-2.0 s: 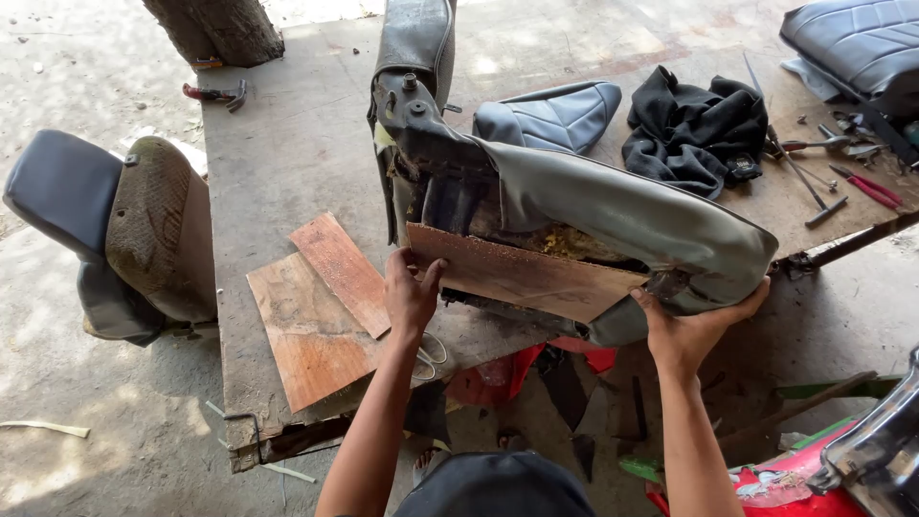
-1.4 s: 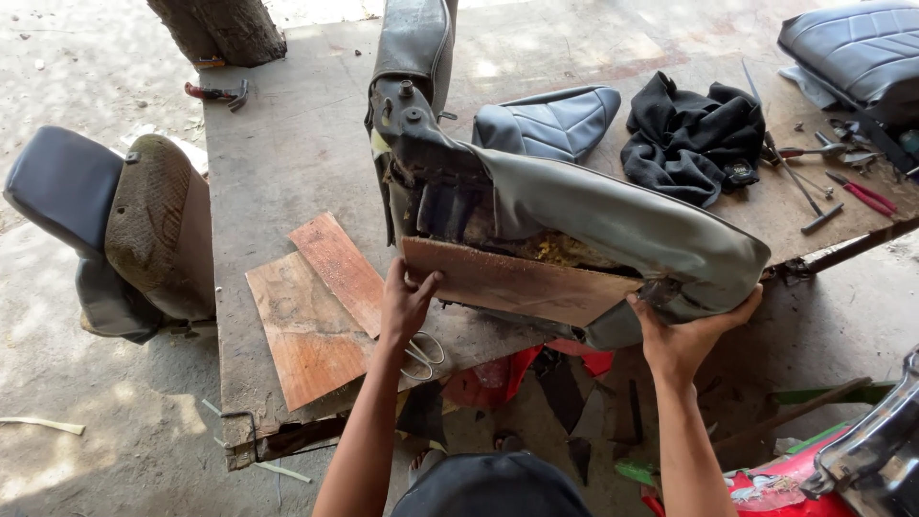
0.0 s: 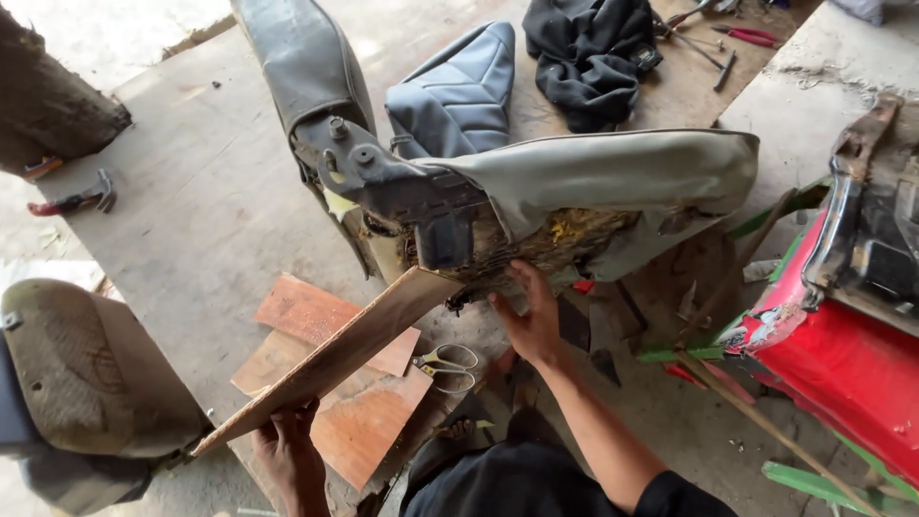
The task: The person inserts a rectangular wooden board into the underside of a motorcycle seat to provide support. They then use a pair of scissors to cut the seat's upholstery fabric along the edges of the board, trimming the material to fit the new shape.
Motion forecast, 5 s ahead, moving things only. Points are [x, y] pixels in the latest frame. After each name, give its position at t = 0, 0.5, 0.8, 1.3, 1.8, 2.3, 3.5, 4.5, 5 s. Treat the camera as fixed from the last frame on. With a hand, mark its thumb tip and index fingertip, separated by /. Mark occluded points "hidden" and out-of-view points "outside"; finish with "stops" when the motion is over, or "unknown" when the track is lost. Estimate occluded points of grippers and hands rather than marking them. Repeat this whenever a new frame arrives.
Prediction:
large rectangular plywood board: [333, 359] [346, 337] [347, 332] [358, 339] [354, 327] [354, 336] [356, 287] [354, 295] [341, 293]
left hand: [275, 404]/[284, 396] [287, 387]/[291, 377] [285, 376]/[289, 370] [306, 375]/[305, 370] [295, 355]/[300, 354] [306, 370]/[311, 368] [285, 306]/[270, 321] [276, 322]/[275, 321] [254, 315]/[250, 312]
right hand: [492, 296]/[513, 261] [475, 284]/[506, 262] [483, 279]/[502, 273] [477, 290]/[518, 294] [466, 296]/[502, 270] [458, 290]/[502, 272] [477, 281]/[497, 271] [476, 275]/[493, 278] [467, 280]/[493, 267]

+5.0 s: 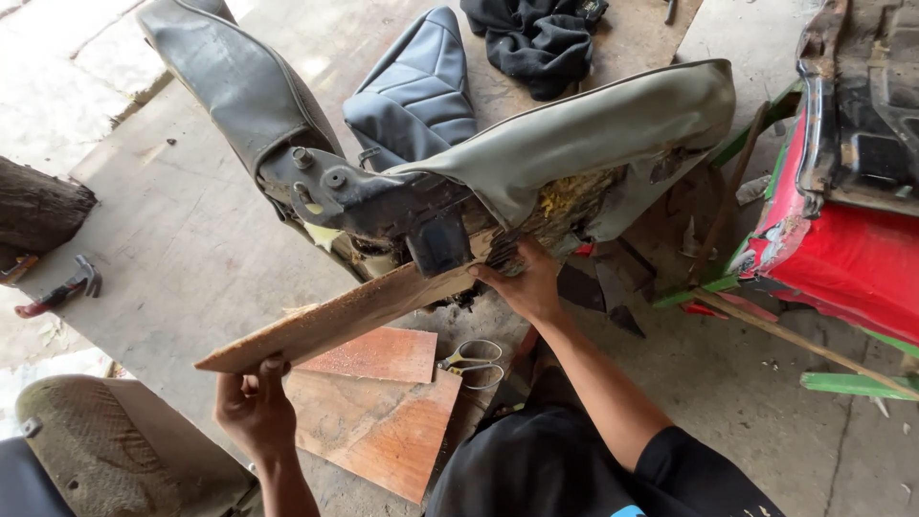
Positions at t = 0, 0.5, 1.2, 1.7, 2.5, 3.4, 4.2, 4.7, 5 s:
large rectangular plywood board: [352, 313] [366, 334] [381, 333] [386, 301] [380, 271] [374, 271] [375, 323] [388, 302] [388, 302]
worn gray seat with backrest: [459, 187] [460, 199] [465, 199] [464, 161] [466, 132] [465, 126] [459, 186] [483, 183] [480, 166]
left hand: [271, 356]/[267, 355] [302, 385]/[297, 382] [318, 391]/[314, 388] [328, 349]/[309, 341] [321, 317]/[303, 310] [323, 317]/[300, 306] [341, 367]/[291, 394] [583, 243]/[558, 216] [565, 213]/[546, 181]
right hand: [473, 269]/[495, 250] [479, 268]/[501, 252] [482, 266]/[499, 249] [484, 253]/[501, 250] [555, 177]/[551, 179] [537, 170]/[543, 183] [576, 212]/[601, 218] [565, 169]/[552, 84] [556, 155]/[557, 70]

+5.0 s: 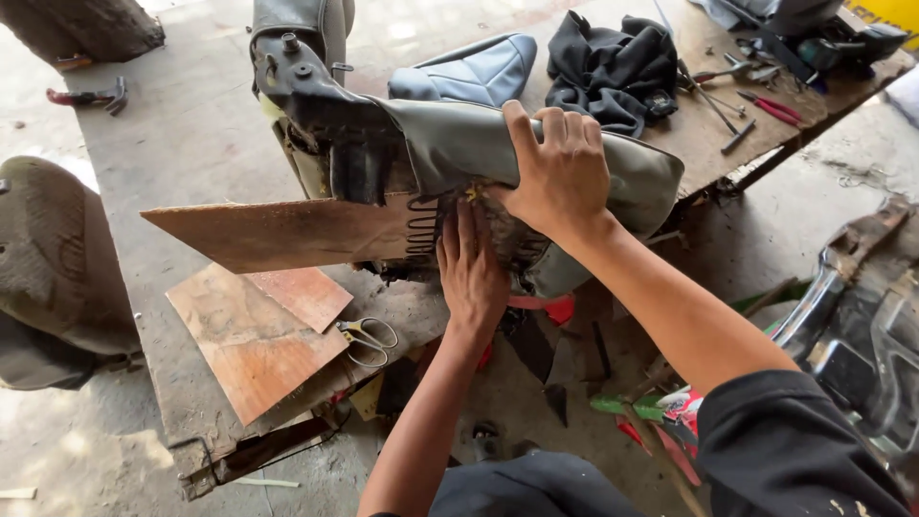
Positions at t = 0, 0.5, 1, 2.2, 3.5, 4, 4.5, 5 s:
large rectangular plywood board: [309, 234] [309, 234] [309, 234] [339, 224] [345, 233] [345, 241] [359, 236] [393, 215]
worn gray seat with backrest: [416, 155] [427, 148] [442, 139] [422, 144] [432, 173] [432, 185] [426, 185] [458, 146]
left hand: [486, 243]/[478, 203] [501, 191]/[496, 195] [375, 272]/[307, 271] [271, 219]/[218, 224] [293, 248]/[249, 242] [290, 249]/[250, 235] [310, 243]/[277, 224] [328, 222]/[290, 200]
right hand: [498, 186]/[509, 105] [522, 167]/[518, 102] [541, 159]/[537, 92] [541, 173]/[526, 110] [451, 260]/[475, 264] [470, 266]/[484, 273] [458, 267]/[475, 269] [459, 259]/[481, 261]

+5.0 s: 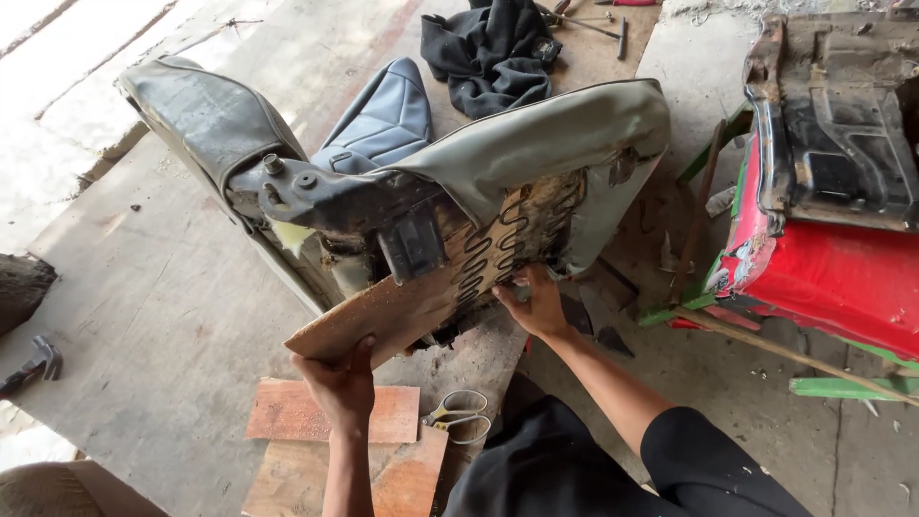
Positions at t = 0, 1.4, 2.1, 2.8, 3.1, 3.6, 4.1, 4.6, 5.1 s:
large rectangular plywood board: [424, 294] [417, 309] [435, 304] [439, 315] [450, 299] [450, 299] [450, 299] [450, 299] [440, 279]
worn gray seat with backrest: [428, 194] [421, 212] [427, 220] [422, 238] [424, 244] [444, 216] [438, 204] [447, 194] [438, 189]
left hand: [371, 341]/[321, 345] [372, 345]/[324, 347] [398, 343]/[355, 349] [390, 363]/[324, 372] [451, 401]/[436, 397] [588, 228]/[563, 202] [575, 208]/[558, 178] [551, 286]/[530, 270] [368, 329]/[356, 333]
right hand: [496, 291]/[513, 279] [494, 243]/[524, 230] [502, 245]/[525, 233] [581, 196]/[665, 134] [606, 206]/[634, 112] [566, 158]/[530, 118] [572, 190]/[528, 117] [556, 148]/[547, 83] [565, 141]/[565, 83]

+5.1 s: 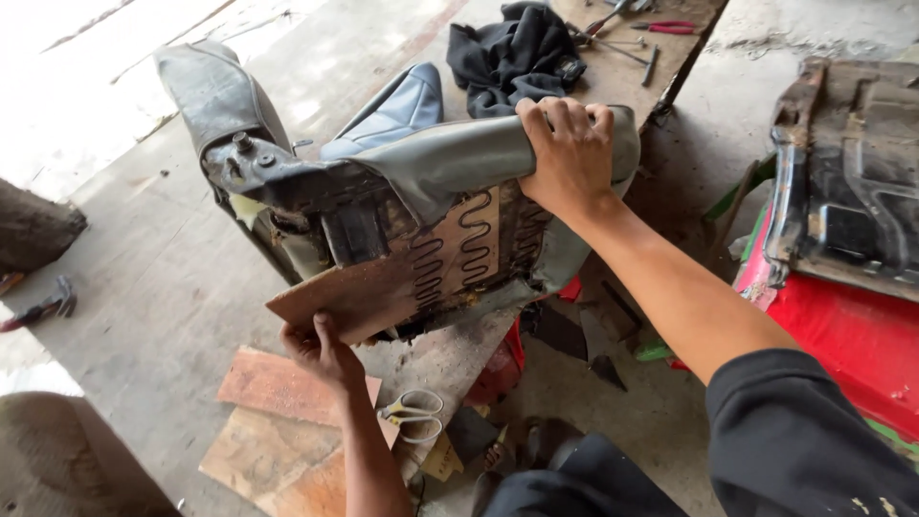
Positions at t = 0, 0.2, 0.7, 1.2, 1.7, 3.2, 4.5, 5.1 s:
large rectangular plywood board: [395, 280] [395, 274] [399, 269] [407, 279] [415, 273] [435, 250] [432, 259] [419, 266]
worn gray seat with backrest: [395, 194] [401, 187] [401, 184] [386, 204] [390, 195] [391, 168] [400, 186] [399, 205]
left hand: [317, 317]/[308, 319] [324, 305]/[306, 311] [328, 293]/[311, 298] [363, 327]/[332, 326] [373, 320]/[351, 323] [374, 294]/[364, 302] [375, 311]/[366, 326] [472, 263]/[486, 245]
right hand: [528, 165]/[523, 109] [539, 152]/[523, 109] [536, 152]/[525, 111] [520, 178]/[520, 121] [519, 174]/[525, 115] [495, 171]/[507, 96] [553, 208]/[609, 194] [579, 215]/[603, 175]

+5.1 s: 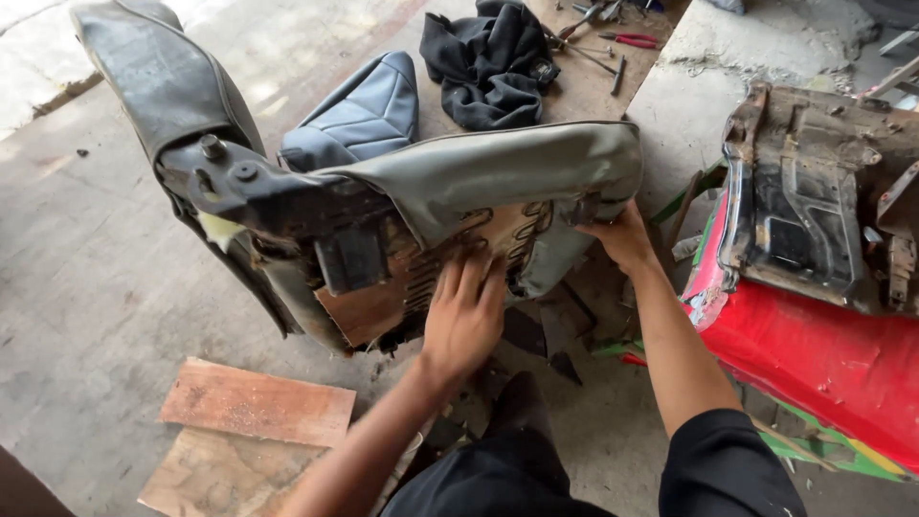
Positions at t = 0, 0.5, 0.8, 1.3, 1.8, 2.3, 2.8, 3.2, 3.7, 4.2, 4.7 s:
large rectangular plywood board: [431, 280] [432, 237] [426, 231] [438, 219] [449, 250] [446, 258] [452, 184] [472, 141] [496, 130] [501, 149] [499, 140]
worn gray seat with backrest: [395, 208] [425, 160] [419, 163] [432, 147] [414, 190] [423, 204] [452, 137] [466, 126] [460, 112] [441, 117] [434, 107]
left hand: [488, 277]/[502, 258] [521, 165]/[526, 156] [513, 157]/[518, 154] [520, 168]/[531, 144] [343, 277]/[319, 278] [320, 292]/[324, 284] [363, 197]/[349, 194] [400, 132]/[380, 141] [430, 116]/[411, 112] [450, 110]/[426, 99] [434, 190]/[412, 166]
right hand: [576, 223]/[598, 184] [680, 91]/[617, 88] [619, 83]/[622, 103] [621, 70]/[616, 91] [613, 87]/[571, 124] [602, 64]/[584, 107] [588, 89]/[504, 85] [594, 83]/[532, 86] [585, 59]/[508, 62] [480, 82]/[447, 55] [460, 91]/[454, 74]

